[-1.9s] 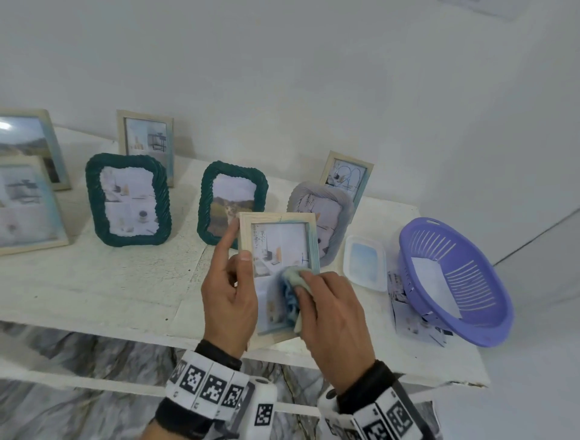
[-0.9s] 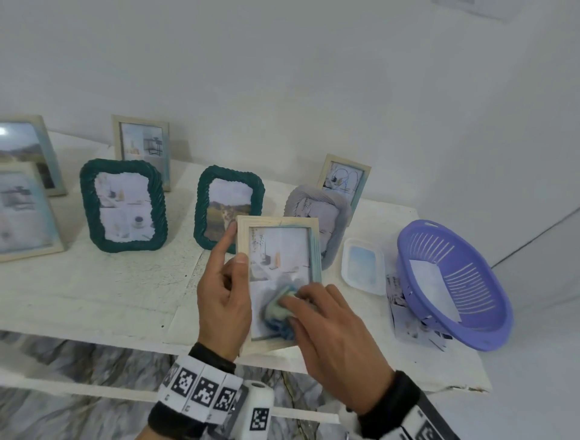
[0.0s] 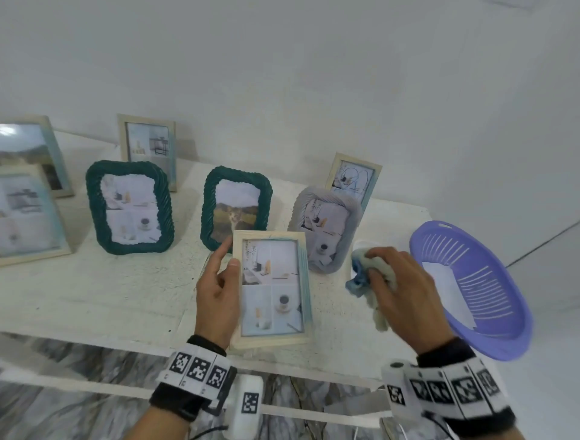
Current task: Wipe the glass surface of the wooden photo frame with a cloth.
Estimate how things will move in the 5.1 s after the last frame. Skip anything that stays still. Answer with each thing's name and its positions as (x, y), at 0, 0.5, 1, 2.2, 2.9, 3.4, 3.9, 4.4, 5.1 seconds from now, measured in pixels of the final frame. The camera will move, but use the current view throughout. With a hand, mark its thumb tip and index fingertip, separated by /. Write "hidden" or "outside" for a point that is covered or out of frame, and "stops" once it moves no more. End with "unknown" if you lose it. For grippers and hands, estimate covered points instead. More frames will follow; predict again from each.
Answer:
light wooden photo frame: (271, 289) (271, 273) (292, 284) (396, 329) (449, 296) (305, 57) (254, 101) (252, 137) (276, 167)
blue and pale yellow cloth: (370, 279) (366, 255) (375, 264) stops
left hand: (234, 261)/(237, 237) (236, 249)/(238, 226) (255, 254)/(257, 243) (383, 302)/(358, 272) (322, 212)/(374, 244) (255, 25)/(282, 84) (250, 94)/(253, 114) (249, 131)/(253, 152) (315, 115)/(314, 120)
right hand: (372, 269)/(365, 260) (372, 266)/(372, 262) (336, 279)/(312, 278) (383, 318)/(372, 312) (425, 258)/(389, 259) (341, 80)/(331, 84) (287, 90)/(293, 117) (276, 127)/(286, 150) (358, 117)/(361, 130)

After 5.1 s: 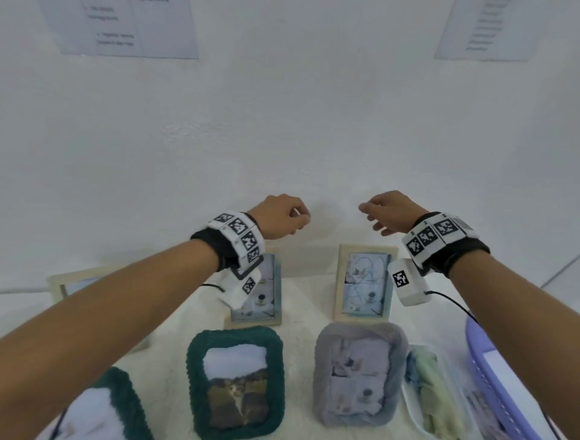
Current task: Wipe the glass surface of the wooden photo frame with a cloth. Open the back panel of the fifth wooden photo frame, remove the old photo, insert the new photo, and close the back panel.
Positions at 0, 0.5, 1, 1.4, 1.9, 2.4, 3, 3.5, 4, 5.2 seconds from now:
light wooden photo frame: (365, 284) (368, 284) (421, 250) outside outside outside outside outside stops
left hand: (308, 218)/(308, 220) (342, 249)/(339, 249) (393, 187)/(383, 194) (454, 342)/(444, 350) outside outside outside outside outside outside
right hand: (360, 205)/(364, 215) (394, 264)/(391, 264) (466, 238)/(452, 229) outside/(544, 357) outside outside outside outside outside outside

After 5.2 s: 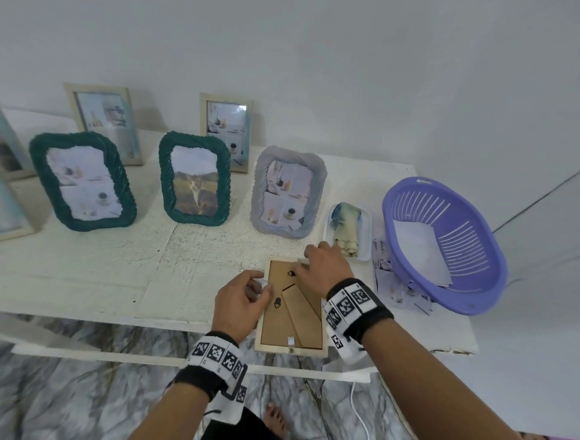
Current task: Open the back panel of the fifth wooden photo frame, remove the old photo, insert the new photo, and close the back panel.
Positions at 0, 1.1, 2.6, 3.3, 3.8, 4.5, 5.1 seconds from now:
light wooden photo frame: (293, 307) (293, 305) (290, 303) (275, 301) (267, 292) stops
brown back panel with stand: (293, 306) (293, 304) (291, 302) (316, 297) (331, 299) (326, 279) (326, 279)
old photo print with white back: hidden hidden hidden (268, 296) (268, 296) (263, 289) (265, 284)
left hand: (270, 286)/(266, 276) (269, 284)/(265, 275) (268, 283)/(264, 274) (250, 285)/(250, 270) (235, 281)/(235, 269) (240, 284)/(239, 270) (240, 283)/(241, 268)
right hand: (297, 260)/(308, 256) (307, 272)/(301, 252) (298, 322)/(315, 313) (318, 314)/(336, 307) (328, 318)/(343, 307) (246, 327)/(268, 258) (249, 312)/(274, 252)

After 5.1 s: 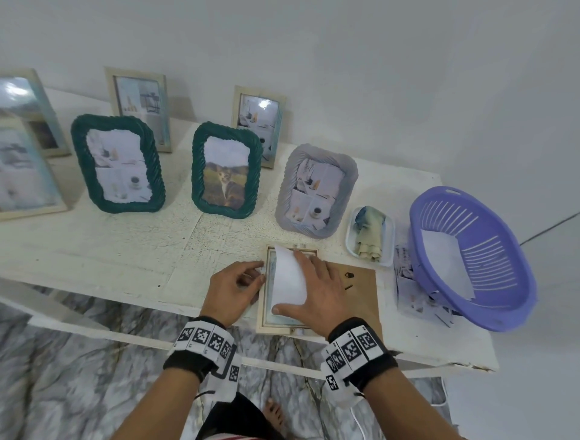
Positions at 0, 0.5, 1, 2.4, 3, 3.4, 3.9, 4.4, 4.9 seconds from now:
light wooden photo frame: (286, 290) (284, 278) stops
old photo print with white back: (289, 281) (300, 280) (315, 279) (433, 292) (419, 302) stops
new photo print with white back: (446, 263) (446, 263) (446, 263) (446, 263) (446, 263) (450, 266) (437, 268) (463, 248) (423, 223)
purple plastic basket: (472, 258) (472, 258) (472, 258) (507, 249) (478, 260) (477, 261) (476, 260) (471, 262) (471, 262)
left hand: (262, 277)/(264, 262) (292, 274)/(292, 256) (297, 263)/(298, 259) (418, 271)/(410, 263) (413, 243)/(415, 251) (420, 254)/(413, 244) (419, 254)/(413, 243) (416, 247)/(409, 239) (383, 217)/(384, 203)
right hand: (271, 307)/(298, 250) (276, 312)/(310, 245) (326, 272)/(345, 238) (474, 273)/(465, 265) (476, 258)/(469, 252) (434, 235)/(435, 221) (424, 248)/(427, 217) (471, 203)/(457, 199) (447, 177)/(443, 163)

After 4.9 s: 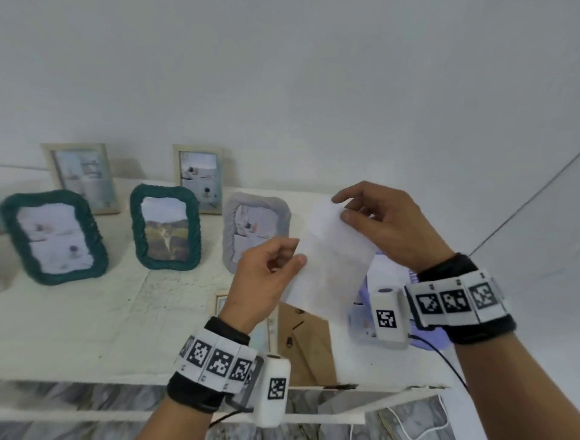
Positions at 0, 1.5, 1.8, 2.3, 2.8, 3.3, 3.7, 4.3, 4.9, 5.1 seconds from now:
light wooden photo frame: (222, 303) (222, 303) (222, 303) (222, 303) (222, 303) (208, 339) (216, 338) stops
brown back panel with stand: (306, 345) (306, 345) (306, 345) (292, 339) (293, 333) (234, 332) (231, 335) stops
new photo print with white back: (329, 259) (235, 334) (236, 334) (239, 334) (239, 334) (239, 334) hidden hidden hidden hidden
left hand: (300, 256)/(301, 242) (206, 335)/(214, 311) (206, 335)/(214, 309) (206, 334)/(214, 310) (205, 335)/(214, 309) (207, 335)/(212, 309) (206, 335)/(212, 309) (205, 335)/(212, 310) (205, 334)/(213, 312) (205, 333)/(217, 313)
right hand: (344, 214)/(336, 202) (255, 321)/(265, 312) (250, 325)/(268, 310) (295, 331)/(317, 322) (294, 335)/(313, 327) (236, 343)/(255, 331) (255, 329)/(253, 318) (265, 328)/(267, 322) (263, 325)/(271, 325) (262, 324)/(271, 323)

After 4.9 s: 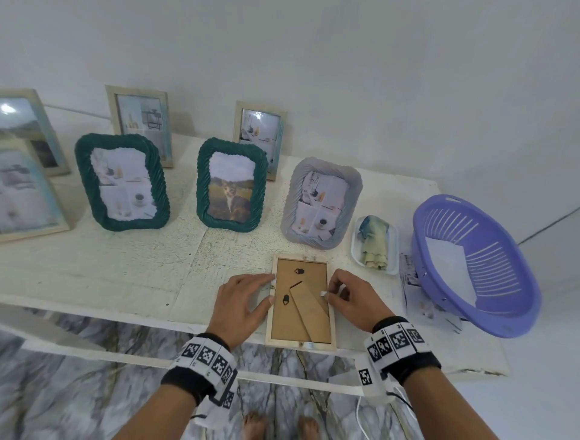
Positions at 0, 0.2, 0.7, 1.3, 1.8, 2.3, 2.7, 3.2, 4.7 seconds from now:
light wooden photo frame: (302, 302) (302, 302) (301, 302) (301, 302) (301, 302) (302, 302) (300, 301) (299, 300) (354, 294)
left hand: (273, 295)/(275, 275) (272, 295)/(279, 277) (272, 295)/(281, 276) (272, 294)/(274, 269) (272, 293)/(274, 269) (272, 294)/(274, 269) (273, 293)/(274, 270) (273, 293)/(273, 271) (301, 270)/(313, 261)
right hand: (324, 294)/(334, 295) (324, 293)/(333, 293) (323, 291)/(330, 287) (325, 276)/(314, 258) (328, 283)/(311, 270) (324, 286)/(309, 262) (303, 347)/(309, 287) (308, 345)/(304, 308) (363, 285)/(363, 270)

